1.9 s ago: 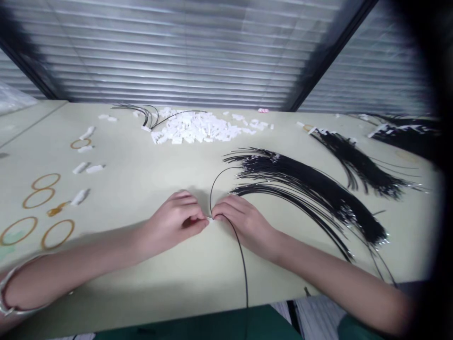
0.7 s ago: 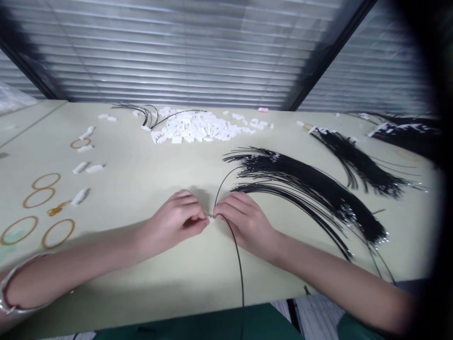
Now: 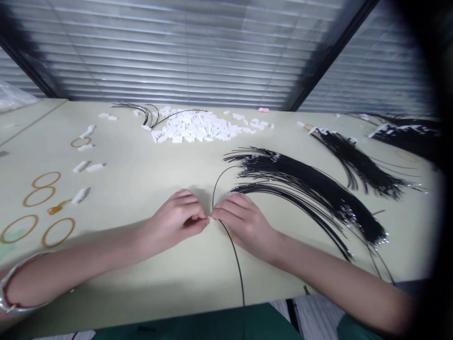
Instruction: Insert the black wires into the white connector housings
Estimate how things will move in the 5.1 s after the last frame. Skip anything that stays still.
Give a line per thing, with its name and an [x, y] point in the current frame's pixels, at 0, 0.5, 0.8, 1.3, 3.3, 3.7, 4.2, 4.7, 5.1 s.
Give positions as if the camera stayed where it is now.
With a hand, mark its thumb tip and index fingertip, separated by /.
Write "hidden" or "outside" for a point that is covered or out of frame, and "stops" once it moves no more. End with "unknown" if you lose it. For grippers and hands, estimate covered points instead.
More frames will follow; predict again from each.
thin black wire: [217, 181] [217, 180] [216, 177] [211, 177] [207, 175] [204, 177] stops
thin black wire: [237, 260] [233, 256] [213, 188] [203, 170] [199, 169] [198, 168] [198, 171] stops
thin black wire: hidden hidden hidden hidden [362, 185] [304, 189] [252, 192] [261, 202] [268, 208]
left hand: [209, 220]/[197, 225] [208, 219]/[199, 224] [208, 220]/[205, 224] [206, 221]/[209, 222] [204, 217]/[206, 223] [205, 217]/[207, 222] [207, 216]/[211, 218] [208, 216]/[208, 219] [207, 216]/[207, 219]
right hand: [224, 214]/[214, 220] [216, 211]/[217, 212] [215, 206]/[217, 214] [215, 207]/[214, 214] [352, 133]/[379, 115] [264, 167]/[257, 177] [218, 211]/[215, 216] [221, 214]/[218, 216] [220, 215]/[219, 216]

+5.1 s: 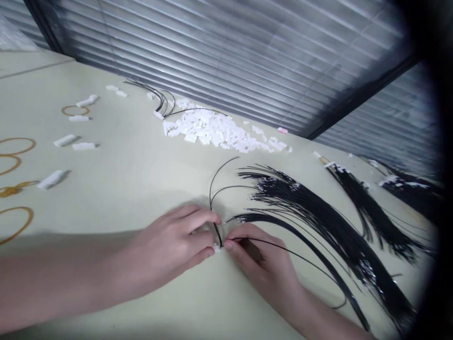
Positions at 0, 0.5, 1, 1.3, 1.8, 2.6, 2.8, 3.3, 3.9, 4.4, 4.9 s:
white connector housing: [217, 248] [217, 248] [218, 248] [217, 249] [217, 250] [217, 249] [216, 249] [217, 251] [218, 257] stops
thin black wire: [212, 183] [211, 183] [211, 183] [211, 184] [211, 186] [212, 184] [212, 184] [212, 185] [221, 191] [219, 193] [216, 194]
thin black wire: [297, 255] [302, 266] [303, 271] [299, 269] [295, 276] [288, 272] [284, 267] [284, 269] [292, 301] [292, 316] [288, 337]
thin black wire: hidden hidden hidden hidden hidden hidden hidden [296, 236] [288, 251] [281, 258] [279, 262]
left hand: [214, 245]/[212, 247] [215, 246]/[213, 247] [214, 245]/[212, 245] [214, 247]/[210, 247] [215, 248]/[211, 246] [213, 247]/[213, 248] [213, 248]/[212, 250] [214, 248]/[212, 251] [215, 254]/[217, 254] stops
right hand: [229, 244]/[228, 246] [232, 245]/[228, 248] [230, 247]/[227, 248] [231, 248]/[228, 247] [229, 250]/[227, 253] [232, 252]/[222, 247] [253, 227]/[239, 216] [238, 225]/[231, 222] [239, 256]/[228, 255] [241, 257]/[228, 255] [237, 261]/[227, 253]

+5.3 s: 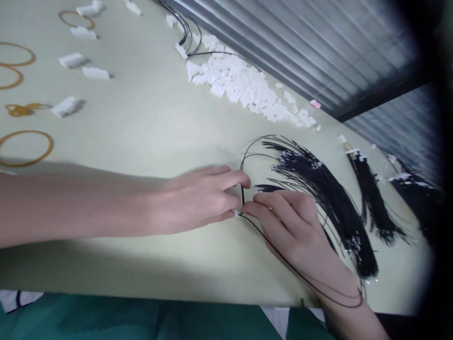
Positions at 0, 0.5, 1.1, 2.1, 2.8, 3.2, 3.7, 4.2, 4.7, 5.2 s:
thin black wire: [302, 276] [301, 283] [304, 268] [304, 274] [303, 278] [300, 285] [290, 287] [286, 285] [275, 289] [271, 293]
thin black wire: [302, 222] [304, 222] [304, 214] [341, 216] [306, 224] [304, 225] [303, 228] [301, 228] [297, 232] [296, 231]
right hand: [256, 217]/[247, 208] [256, 216]/[250, 208] [261, 211]/[248, 208] [264, 212]/[252, 211] [262, 214]/[253, 214] [259, 211]/[248, 209] [259, 214]/[247, 210] [258, 214]/[245, 210] [253, 215]/[243, 213] [249, 216]/[238, 215]

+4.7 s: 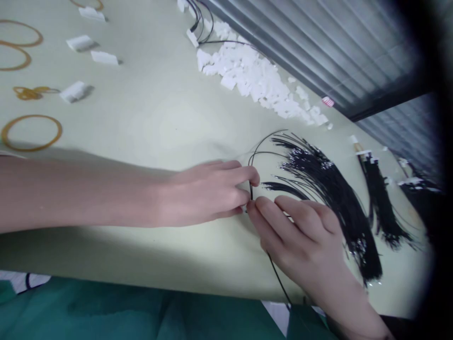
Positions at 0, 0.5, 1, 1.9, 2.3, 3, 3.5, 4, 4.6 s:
white connector housing: [244, 209] [243, 206] [245, 207] [244, 206] [247, 196] [247, 208] [240, 220] [249, 295] [234, 225]
thin black wire: [251, 158] [251, 158] [260, 156] [261, 158] [265, 150] [309, 177] [308, 184] [296, 198] [280, 132]
thin black wire: [255, 151] [258, 151] [270, 148] [270, 157] [276, 149] [312, 176] [310, 185] [297, 199] [279, 139]
thin black wire: [282, 286] [278, 290] [296, 277] [255, 260] [247, 256] [309, 178] [308, 186] [294, 200] [277, 153]
thin black wire: [308, 231] [306, 230] [307, 203] [316, 182] [308, 173] [314, 177] [310, 186] [297, 200] [286, 162]
left hand: [248, 204]/[238, 205] [247, 203]/[235, 204] [243, 205]/[237, 208] [235, 205]/[239, 206] [239, 196]/[243, 197] [236, 206]/[245, 210] [237, 217]/[252, 207] [227, 271]/[253, 274] [248, 211]/[246, 208]
right hand: [261, 212]/[250, 209] [257, 212]/[245, 211] [267, 204]/[257, 202] [269, 202]/[260, 204] [278, 206]/[264, 210] [344, 170]/[319, 181] [348, 173]/[332, 182] [318, 183]/[303, 193] [318, 166]/[298, 161]

